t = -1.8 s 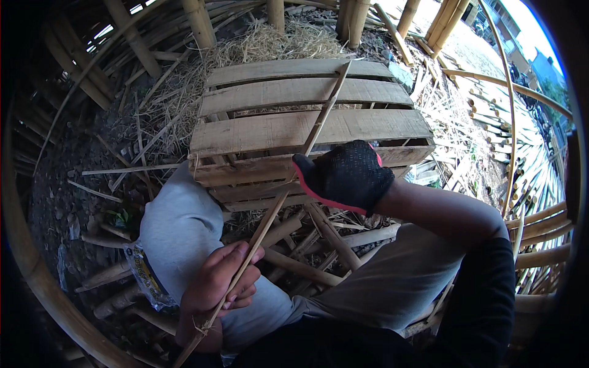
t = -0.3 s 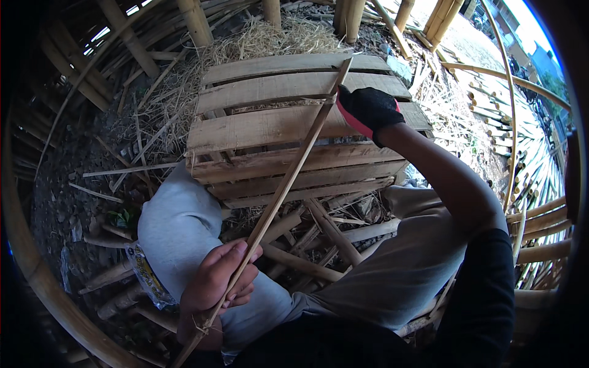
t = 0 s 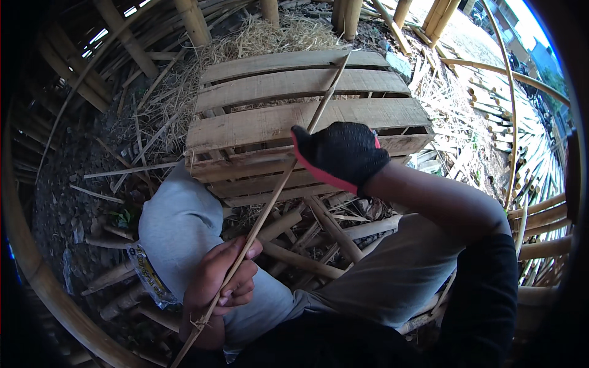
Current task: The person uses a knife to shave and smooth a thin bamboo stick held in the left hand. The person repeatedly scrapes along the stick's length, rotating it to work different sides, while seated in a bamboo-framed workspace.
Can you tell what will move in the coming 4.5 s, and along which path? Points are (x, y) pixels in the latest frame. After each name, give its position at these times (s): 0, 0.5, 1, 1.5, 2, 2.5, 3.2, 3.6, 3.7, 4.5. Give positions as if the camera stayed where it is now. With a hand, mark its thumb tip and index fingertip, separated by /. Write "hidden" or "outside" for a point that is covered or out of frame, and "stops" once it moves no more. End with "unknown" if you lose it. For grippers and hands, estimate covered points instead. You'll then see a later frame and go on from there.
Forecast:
thin bamboo stick: (281, 186) (275, 182) (273, 194) (275, 177) stops
small knife: (322, 101) (309, 109) (301, 119) (291, 130) (306, 113) (303, 123) (305, 106) (286, 136) (296, 121) (286, 135)
left hand: (238, 240)/(251, 258) (234, 238)/(243, 253) (236, 236)/(247, 250) (234, 238)/(241, 253) (236, 240)/(244, 255) (232, 245)/(239, 262) (233, 241)/(241, 258) (234, 239)/(242, 254) (232, 238)/(240, 252) (234, 236)/(241, 247)
right hand: (295, 137)/(318, 156) (319, 102)/(334, 116) (281, 174)/(310, 176) (304, 142)/(310, 139) (320, 118)/(327, 146) (322, 134)/(330, 158) (313, 112)/(333, 147) (307, 133)/(321, 161) (311, 122)/(325, 155) (303, 130)/(313, 163)

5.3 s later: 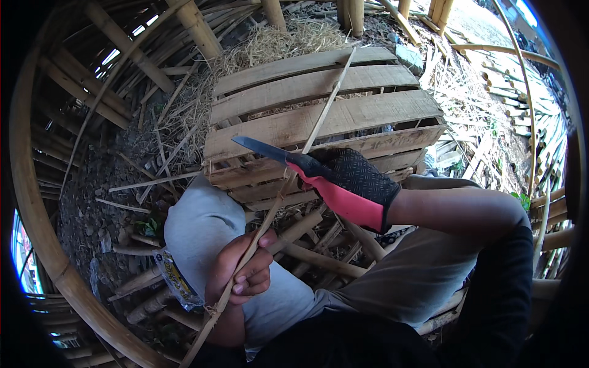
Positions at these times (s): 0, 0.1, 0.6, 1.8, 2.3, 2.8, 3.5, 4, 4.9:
thin bamboo stick: (284, 190) (288, 184) (296, 168) (300, 168) (305, 141) (299, 152) (290, 175) (289, 172) (286, 185)
small knife: (281, 155) (288, 141) (288, 123) (285, 131) (304, 70) (316, 66) (299, 143) (303, 129) (271, 158)
left hand: (252, 235)/(260, 243) (253, 234)/(261, 242) (282, 233)/(302, 250) unknown
right hand: (294, 178)/(288, 167) (303, 165)/(292, 152) (308, 140)/(297, 133) (310, 142)/(296, 135) (315, 76)/(322, 88) (330, 82)/(326, 86) (316, 152)/(320, 160) (312, 156)/(317, 162) (290, 165)/(290, 156)

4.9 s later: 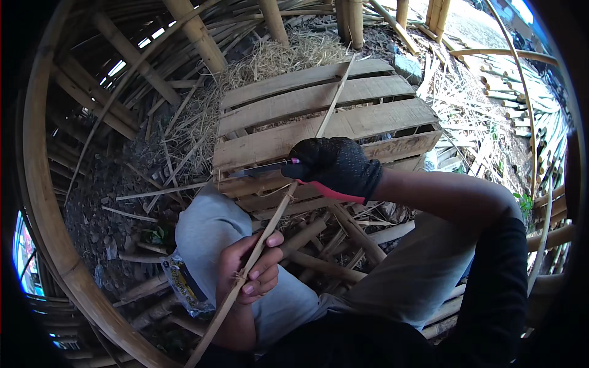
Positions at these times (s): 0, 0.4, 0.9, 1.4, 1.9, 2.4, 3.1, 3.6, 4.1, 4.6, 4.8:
thin bamboo stick: (291, 191) (304, 181) (297, 185) (293, 182) (295, 181) (296, 182) (289, 194) (296, 187) (300, 184) (302, 171) (301, 169)
small knife: (276, 167) (302, 110) (299, 152) (303, 159) (302, 155) (312, 143) (286, 176) (275, 197) (284, 150) (297, 121) (330, 100)
left hand: (259, 233)/(268, 243) (262, 239)/(274, 248) (261, 244)/(267, 251) (255, 242)/(262, 247) (256, 241)/(264, 247) (258, 242)/(266, 247) (260, 246)/(267, 250) (262, 246)/(270, 255) (263, 240)/(276, 248) (255, 240)/(269, 251) (256, 242)/(264, 248)
right hand: (294, 173)/(294, 165) (316, 122)/(317, 119) (311, 158)/(323, 167) (324, 165)/(326, 175) (315, 167)/(321, 178) (319, 158)/(321, 169) (301, 175)/(307, 184) (290, 193)/(302, 212) (294, 161)/(297, 156) (313, 128)/(315, 127) (341, 111)/(340, 122)

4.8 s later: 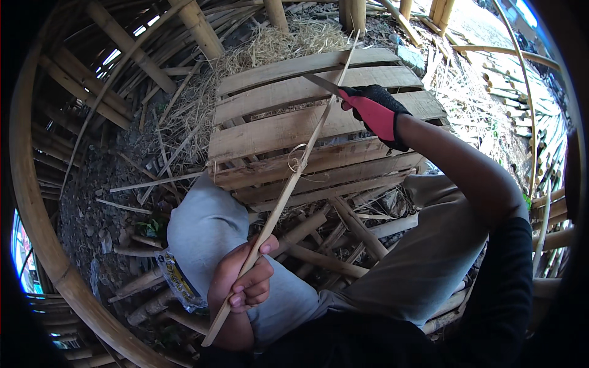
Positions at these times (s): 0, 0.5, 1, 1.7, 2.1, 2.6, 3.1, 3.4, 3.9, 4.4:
thin bamboo stick: (303, 163) (298, 171) (297, 168) (294, 168) (285, 174) (286, 173) (289, 173) (291, 169) stops
small knife: (332, 88) (297, 144) (306, 120) (304, 119) (289, 164) (288, 159) (288, 163) (296, 128) (320, 104) (317, 111)
right hand: (344, 100)/(342, 112) (319, 151)/(331, 169) (317, 125)/(329, 154) (332, 122)/(333, 145) (303, 158)/(318, 183) (310, 147)/(316, 170) (310, 130)/(326, 159) (311, 130)/(328, 163) (322, 127)/(332, 157) (320, 143)/(330, 175)

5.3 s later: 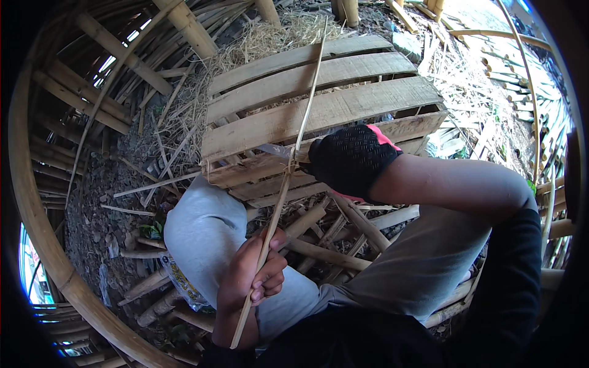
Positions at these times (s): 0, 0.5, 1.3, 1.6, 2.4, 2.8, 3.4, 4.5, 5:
thin bamboo stick: (290, 167) (289, 164) (285, 168) (288, 171) (291, 156) (289, 156) (287, 159) (284, 173) (284, 169)
small knife: (291, 154) (289, 143) (282, 141) (289, 132) (309, 109) (308, 123) (306, 127) (283, 155) (280, 153)
left hand: (261, 229)/(275, 248) (261, 224)/(271, 239) (260, 226)/(273, 243) (265, 226)/(276, 242) (250, 236)/(253, 242) (244, 238)/(249, 244) (243, 242)/(248, 249) (252, 238)/(260, 251) (253, 235)/(261, 249)
right hand: (328, 171)/(332, 166) (316, 150)/(319, 141) (313, 168)/(312, 153) (316, 161)/(316, 157) (314, 113)/(311, 112) (315, 138)/(316, 142) (325, 139)/(332, 157) (295, 166)/(321, 192) (294, 162)/(311, 193)

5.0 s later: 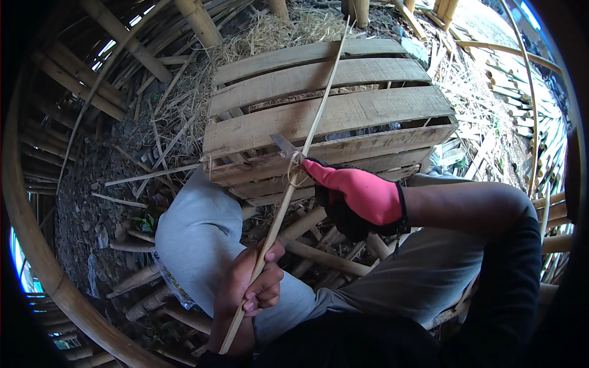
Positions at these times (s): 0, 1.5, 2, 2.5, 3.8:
thin bamboo stick: (297, 171) (320, 174) (321, 170) (319, 171) (319, 175)
small knife: (295, 155) (298, 167) (297, 176) (295, 174) (294, 148)
right hand: (310, 165)/(327, 199) (308, 180)/(318, 161) (309, 185)/(319, 162) (308, 186)/(317, 162) (315, 155)/(302, 144)

